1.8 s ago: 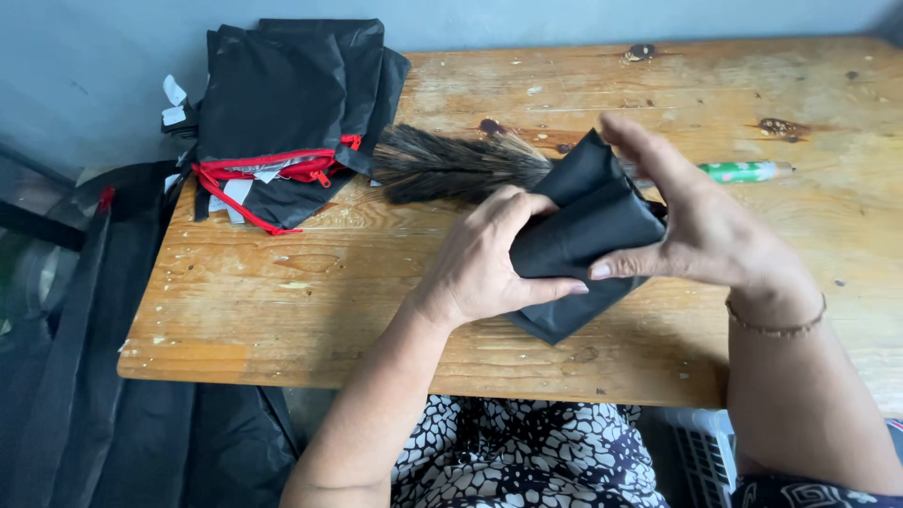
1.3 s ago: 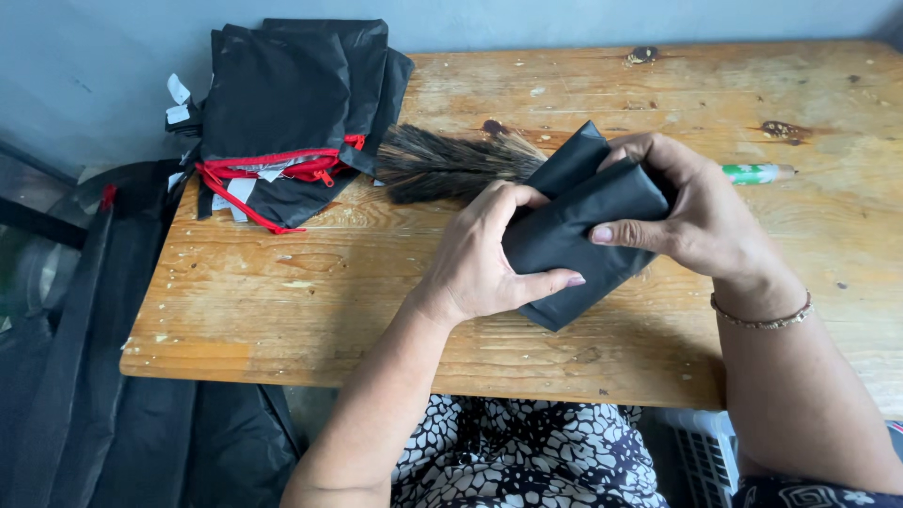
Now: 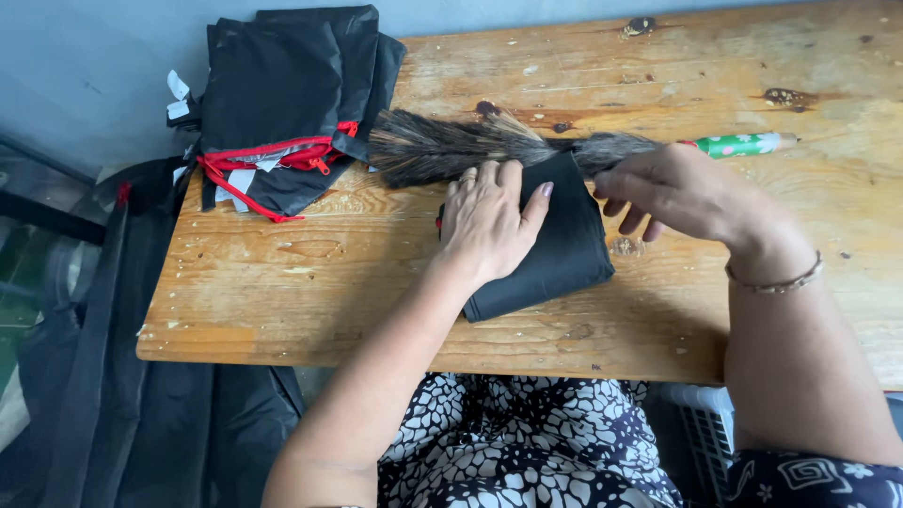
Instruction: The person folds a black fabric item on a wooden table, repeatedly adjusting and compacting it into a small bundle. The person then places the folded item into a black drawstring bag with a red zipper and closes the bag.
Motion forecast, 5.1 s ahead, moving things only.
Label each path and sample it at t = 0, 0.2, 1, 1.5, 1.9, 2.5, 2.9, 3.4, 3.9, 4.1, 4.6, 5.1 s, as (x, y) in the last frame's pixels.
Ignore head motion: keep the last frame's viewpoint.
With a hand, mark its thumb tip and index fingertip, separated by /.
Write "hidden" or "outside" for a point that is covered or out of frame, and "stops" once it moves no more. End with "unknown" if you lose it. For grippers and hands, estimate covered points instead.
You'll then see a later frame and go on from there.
folded black fabric bundle: (536, 243) (538, 246) (539, 245) (539, 245) (540, 246) (533, 249) (530, 252) (524, 247) (526, 265) (536, 266) (533, 180) (550, 153)
left hand: (547, 189)/(515, 180) (551, 188)/(513, 184) (554, 188)/(529, 165) (565, 187)/(534, 181) (563, 189)/(537, 190) (529, 195)/(527, 181) (522, 179)/(522, 175) (514, 207)/(485, 216) (520, 238)/(505, 188) (534, 239)/(509, 163) (400, 120)/(472, 125) (562, 215)/(533, 147)
right hand: (595, 182)/(596, 203) (592, 229)/(598, 226) (580, 232)/(584, 216) (591, 236)/(595, 183) (567, 190)/(589, 132) (513, 191)/(518, 150) (520, 187)/(519, 158) (522, 197)/(526, 163) (546, 233)/(550, 195) (559, 238)/(530, 199) (632, 115)/(619, 168) (656, 131)/(621, 140)

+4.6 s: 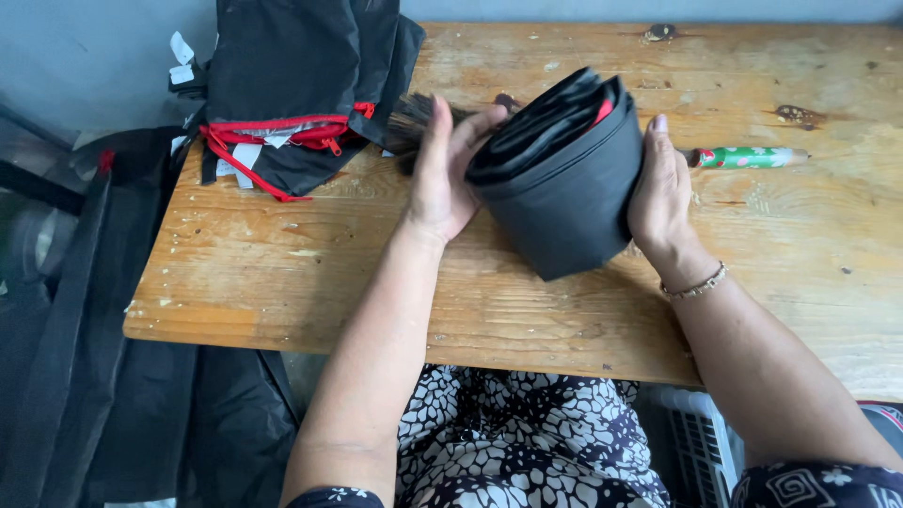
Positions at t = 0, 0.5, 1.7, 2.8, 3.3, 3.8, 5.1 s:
folded black fabric bundle: (559, 175) (580, 149) (577, 179) (569, 159) (570, 162) (572, 160) (579, 161)
left hand: (433, 102)/(503, 114) (593, 211)/(567, 140) (576, 200)/(547, 137) (552, 206)/(537, 138) (546, 214)/(526, 145) (545, 206)/(524, 152) (638, 156)/(620, 104)
right hand: (662, 117)/(644, 170) (687, 135)/(647, 141) (575, 212)/(610, 132) (568, 210)/(572, 171) (584, 246)/(580, 163) (568, 223)/(576, 163) (570, 220)/(581, 169)

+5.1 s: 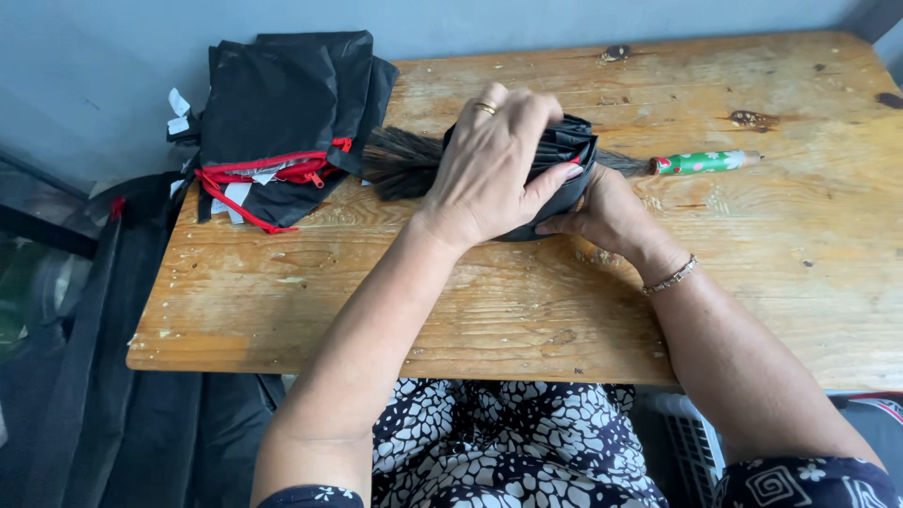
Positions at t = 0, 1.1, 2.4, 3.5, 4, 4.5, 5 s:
folded black fabric bundle: (533, 176) (534, 185) (540, 199) (557, 199) (549, 245) (538, 292) (520, 237)
left hand: (575, 168)/(551, 124) (581, 209)/(542, 138) (573, 194)/(547, 162) (566, 170)/(523, 137) (551, 166)/(505, 135) (585, 213)/(536, 230) (505, 137)/(480, 184)
right hand: (538, 232)/(544, 183) (539, 250)/(564, 129) (557, 172)/(586, 180) (573, 235)/(569, 155) (563, 233)/(629, 213) (540, 238)/(542, 240) (563, 181)/(587, 164)

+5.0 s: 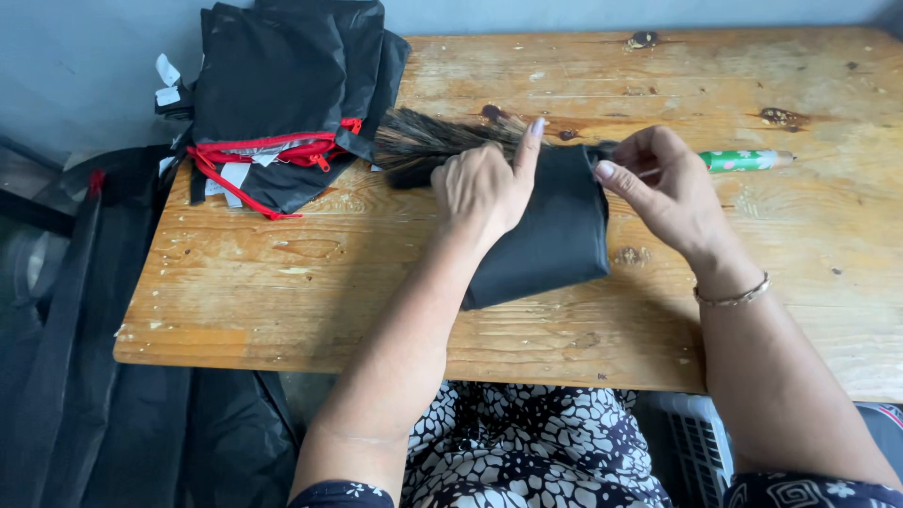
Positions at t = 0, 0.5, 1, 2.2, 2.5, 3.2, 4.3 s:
left hand: (540, 126)/(502, 175) (567, 140)/(500, 180) (553, 146)/(497, 181) (582, 159)/(512, 182) (582, 155)/(512, 180) (577, 162)/(512, 187) (567, 173)/(517, 192)
right hand: (593, 175)/(616, 158) (560, 197)/(585, 191) (569, 174)/(585, 163) (580, 166)/(577, 157) (580, 172)/(584, 150) (591, 175)/(597, 171) (564, 173)/(578, 152)

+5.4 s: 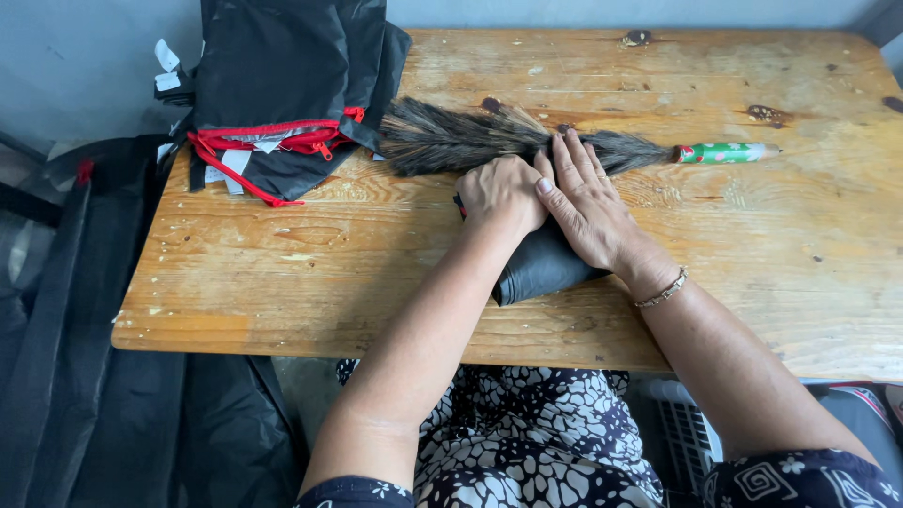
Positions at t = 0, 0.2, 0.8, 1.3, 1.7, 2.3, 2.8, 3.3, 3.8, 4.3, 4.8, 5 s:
folded black fabric bundle: (542, 237) (541, 238) (541, 240) (541, 240) (539, 242) (537, 243) (537, 244) (538, 244) (550, 218) (553, 166) (572, 116) (568, 136)
left hand: (548, 154)/(519, 187) (549, 153)/(520, 188) (550, 153)/(519, 187) (552, 153)/(519, 187) (549, 152)/(517, 186) (550, 151)/(517, 185) (549, 150)/(518, 185) (549, 151)/(518, 187) (559, 137)/(517, 155) (536, 123)/(510, 88) (551, 99)/(560, 92) (557, 115)/(557, 112)
right hand: (529, 185)/(544, 143) (528, 184)/(544, 141) (531, 185)/(549, 146) (530, 186)/(550, 146) (534, 186)/(551, 147) (533, 185)/(549, 146) (531, 186)/(548, 146) (531, 186)/(547, 146) (577, 158)/(610, 122) (561, 207)/(602, 144) (605, 193)/(591, 154) (548, 212)/(535, 177)

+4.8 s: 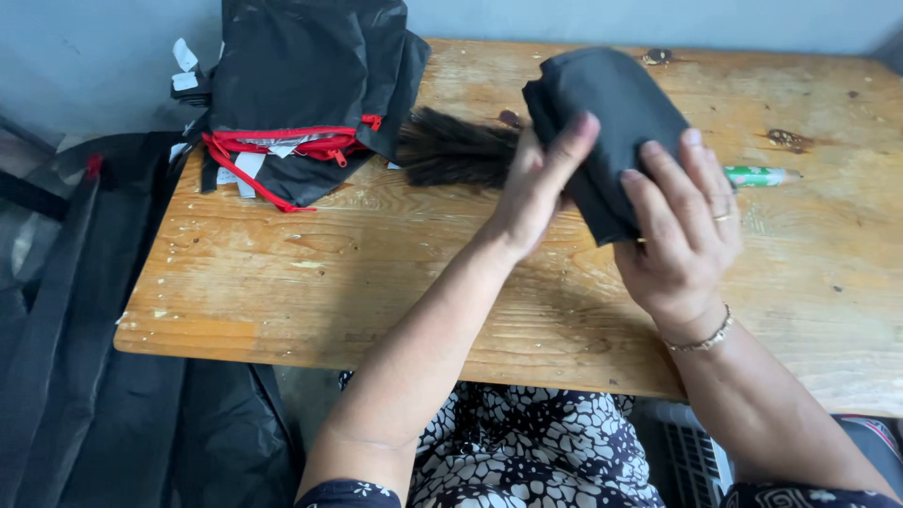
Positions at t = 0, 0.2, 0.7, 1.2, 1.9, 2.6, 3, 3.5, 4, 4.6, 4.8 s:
folded black fabric bundle: (610, 138) (602, 158) (582, 136) (586, 135) (584, 127) (625, 177) (604, 182) (604, 180) (609, 188) (608, 195) (605, 195)
left hand: (590, 120)/(596, 113) (591, 135)/(589, 132) (553, 123)/(562, 104) (562, 128)/(569, 113) (558, 132)/(557, 112) (581, 217)/(598, 122) (545, 233)/(567, 171) (551, 234)/(565, 171) (559, 240)/(572, 176) (559, 242)/(574, 185) (558, 242)/(573, 188)
right hand: (641, 218)/(627, 178) (578, 233)/(566, 198) (593, 247)/(646, 126) (610, 211)/(644, 137) (624, 196)/(650, 138) (622, 233)/(629, 167) (608, 232)/(616, 188) (640, 221)/(665, 118) (630, 209)/(664, 147) (649, 186)/(671, 160) (648, 208)/(674, 140)

